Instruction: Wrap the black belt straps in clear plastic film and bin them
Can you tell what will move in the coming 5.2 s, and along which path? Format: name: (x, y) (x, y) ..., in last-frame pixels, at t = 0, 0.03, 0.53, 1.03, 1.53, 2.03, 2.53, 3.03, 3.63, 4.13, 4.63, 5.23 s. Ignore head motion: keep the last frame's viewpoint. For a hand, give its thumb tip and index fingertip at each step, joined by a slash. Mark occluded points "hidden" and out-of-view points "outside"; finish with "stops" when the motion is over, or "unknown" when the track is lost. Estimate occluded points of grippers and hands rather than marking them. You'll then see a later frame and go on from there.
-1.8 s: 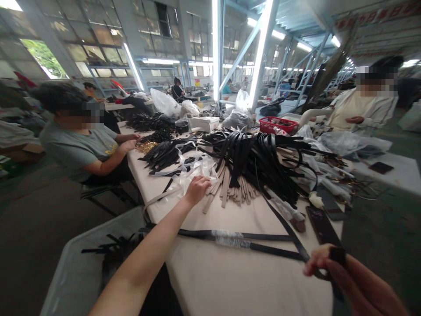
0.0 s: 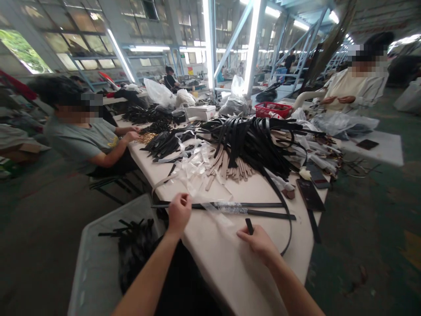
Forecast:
black belt strap: (289, 219) (290, 220) (294, 223) (297, 226) (294, 225) (292, 225) (292, 226) (295, 227) (277, 244) (262, 242) (246, 237) (249, 237)
clear plastic film sleeve: (212, 212) (213, 213) (203, 215) (203, 216) (203, 214) (202, 216) (202, 217) (202, 216) (202, 221) (198, 219) (197, 224) (218, 234)
left hand: (190, 198)/(189, 196) (200, 207)/(199, 207) (229, 223)/(229, 229) (229, 223)/(229, 226) (227, 222)/(229, 227) (227, 222)/(228, 228) (228, 223)/(229, 231) (231, 227)/(232, 234) (227, 233)/(229, 241) (230, 233)/(233, 242) (240, 236)/(242, 246) (250, 253)/(245, 246)
right hand: (237, 232)/(240, 236) (237, 232)/(240, 236) (233, 230)/(234, 236) (240, 226)/(237, 232) (236, 229)/(231, 239) (236, 229)/(231, 239) (233, 230)/(229, 243) (238, 240)/(238, 248) (248, 245)/(250, 255) (250, 242)/(254, 252) (254, 242)/(257, 252) (266, 241)/(273, 251)

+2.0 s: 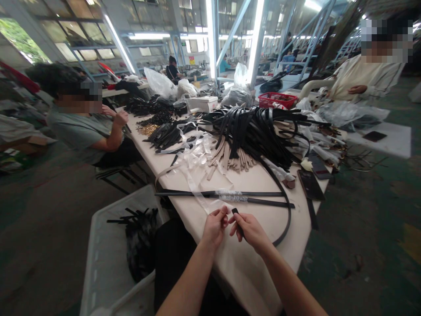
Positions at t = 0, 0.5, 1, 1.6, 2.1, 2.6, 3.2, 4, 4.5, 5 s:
black belt strap: (289, 211) (289, 211) (292, 212) (273, 227) (259, 226) (244, 222) (247, 222) (238, 214) (244, 216) (240, 208)
clear plastic film sleeve: (203, 202) (202, 202) (203, 201) (202, 206) (198, 205) (198, 209) (217, 218) (215, 213) (227, 214) (240, 208)
left hand: (226, 207)/(227, 214) (227, 209)/(228, 216) (230, 212)/(231, 219) (226, 217)/(228, 225) (229, 217)/(232, 226) (239, 220)/(240, 230) (247, 235)/(243, 230) (246, 218)/(247, 217) (238, 217)/(239, 214) (201, 207)/(204, 203)
right hand: (235, 213)/(230, 224) (232, 215)/(228, 227) (236, 223)/(236, 232) (246, 229)/(248, 238) (248, 226)/(251, 235) (252, 226)/(254, 235) (264, 226)/(270, 235) (258, 222)/(264, 229) (263, 222)/(269, 228) (284, 214)/(288, 222)

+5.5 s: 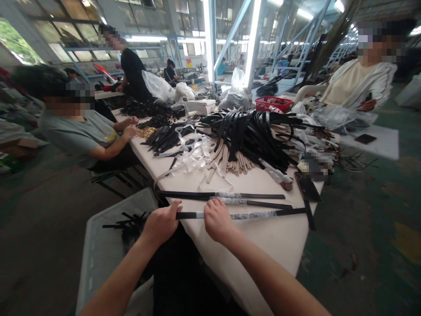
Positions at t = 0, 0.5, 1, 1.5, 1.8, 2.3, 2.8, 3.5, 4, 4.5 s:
black strap with clear film: (233, 202) (233, 202) (242, 200) (239, 206) (239, 201) stops
black strap with clear film: (228, 196) (228, 196) (228, 196) (237, 203) (236, 196) (239, 192) stops
black belt strap: (240, 216) (232, 196) (243, 199) (240, 208) stops
clear plastic film sleeve: (240, 216) (236, 197) (241, 199) (238, 207) (238, 203) (242, 206) stops
clear plastic film sleeve: hidden (215, 182) (215, 182) (215, 182) (215, 182) (222, 174) (242, 179) (254, 189) (245, 188) (220, 179)
left hand: (178, 211)/(178, 205) (181, 198)/(180, 185) (236, 201)/(237, 198) (224, 209)/(228, 198) (234, 210)/(235, 195) (216, 185)/(217, 187) (221, 188)/(221, 188) (218, 197)/(222, 189) (198, 186)/(197, 193) (178, 170)/(175, 173)
right hand: (208, 216)/(206, 213) (270, 209)/(271, 210) (282, 202)/(278, 198) (263, 209)/(256, 200) (246, 187)/(242, 182) (227, 176)/(228, 174) (258, 182)/(259, 177) (279, 186)/(279, 185) (288, 184)/(286, 185) (262, 184)/(263, 185)

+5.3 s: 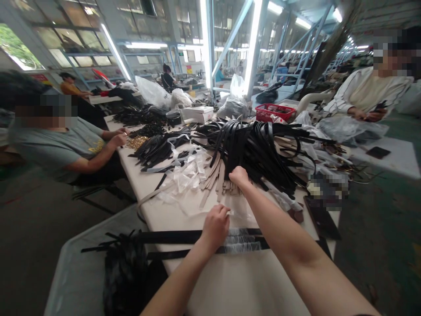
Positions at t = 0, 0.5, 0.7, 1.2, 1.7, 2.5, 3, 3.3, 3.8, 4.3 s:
clear plastic film sleeve: (207, 212) (206, 212) (207, 211) (221, 232) (209, 236) (214, 236) (216, 241) (217, 245) (222, 252) (190, 269)
black belt strap: (236, 145) (240, 143) (255, 158) outside outside outside outside outside outside outside
left hand: (228, 218)/(232, 215) (242, 222)/(245, 217) (245, 221)/(246, 217) (247, 240)/(257, 234) (234, 264)/(237, 255) (253, 284)/(253, 287) (247, 273)/(247, 278) (256, 289)/(254, 306) (247, 291)/(247, 306) (241, 289)/(245, 300)
right hand: (232, 177)/(233, 176) (237, 174)/(240, 165) (275, 186)/(266, 183) (340, 300)/(328, 293) (253, 285)/(253, 281) (257, 284)/(258, 293) (260, 306)/outside (257, 300)/(250, 311) outside outside

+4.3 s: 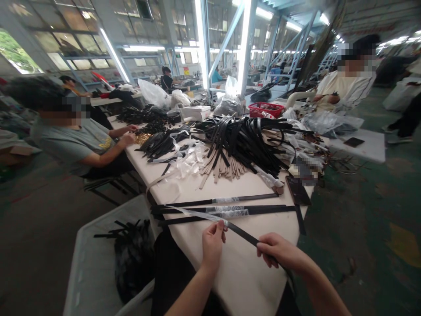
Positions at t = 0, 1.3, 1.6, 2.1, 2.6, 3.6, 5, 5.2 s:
black strap with clear film: (224, 209) (224, 209) (224, 209) (224, 209) (224, 209) (224, 209) (235, 204) (239, 203)
black strap with clear film: (226, 200) (226, 200) (226, 200) (226, 200) (226, 200) (226, 200) (226, 200) (234, 196)
black belt strap: (233, 213) (233, 213) (233, 213) (233, 213) (233, 213) (233, 213) (247, 211) (237, 215)
clear plastic film sleeve: (234, 213) (234, 213) (234, 213) (234, 213) (234, 213) (234, 213) (247, 211) (237, 215)
clear plastic film sleeve: (192, 212) (200, 214) (202, 207) (210, 210) (209, 209) (229, 208) (245, 208) (240, 204)
black belt strap: (257, 244) (246, 225) (242, 221) (237, 215) (236, 215) (220, 211) (249, 208) (242, 204)
left hand: (227, 224)/(231, 233) (234, 220)/(234, 220) (237, 219)/(236, 217) (230, 214)/(229, 214) (235, 216)/(235, 214) (174, 216)/(174, 218) (238, 208)/(241, 209) (234, 213)/(234, 202)
right hand: (250, 241)/(253, 253) (253, 227)/(256, 236) (249, 224)/(252, 232) (254, 222)/(257, 230) (250, 219)/(254, 227) (193, 223)/(191, 206) (272, 205)/(265, 203) (278, 202)/(272, 196)

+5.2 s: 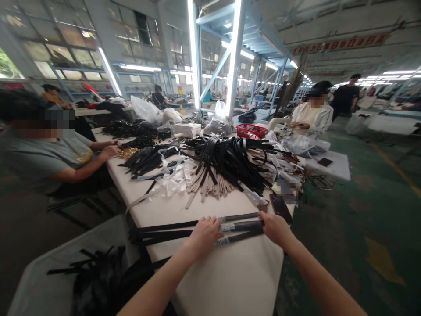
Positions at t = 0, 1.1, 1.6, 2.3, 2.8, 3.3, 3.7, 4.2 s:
black strap with clear film: (225, 227) (209, 219) stops
black strap with clear film: (220, 219) (209, 216) stops
black belt strap: (224, 241) (210, 223) stops
clear plastic film sleeve: (224, 241) (210, 223) stops
clear plastic film sleeve: (227, 227) (211, 219) stops
black belt strap: (229, 227) (211, 219) stops
black belt strap: hidden (214, 163) (201, 164) (210, 192) (222, 226) (224, 240) (227, 246) (244, 256)
clear plastic film sleeve: hidden hidden (174, 179) (176, 176) (196, 215) (200, 237) (192, 223) (195, 222)
left hand: (221, 239)/(220, 226) (190, 223)/(191, 213) (183, 217)/(185, 211) (176, 181)/(177, 183) (202, 240)/(201, 238) (206, 266)/(208, 268) (203, 245)/(201, 248) (204, 250)/(201, 248)
right hand: (263, 225)/(258, 218) (223, 189)/(223, 189) (209, 181)/(210, 178) unknown

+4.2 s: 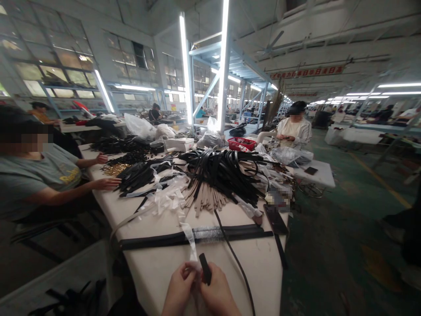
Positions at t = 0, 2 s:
clear plastic film sleeve: (190, 239) (162, 244)
left hand: (200, 270)/(197, 269) (150, 230)/(141, 232)

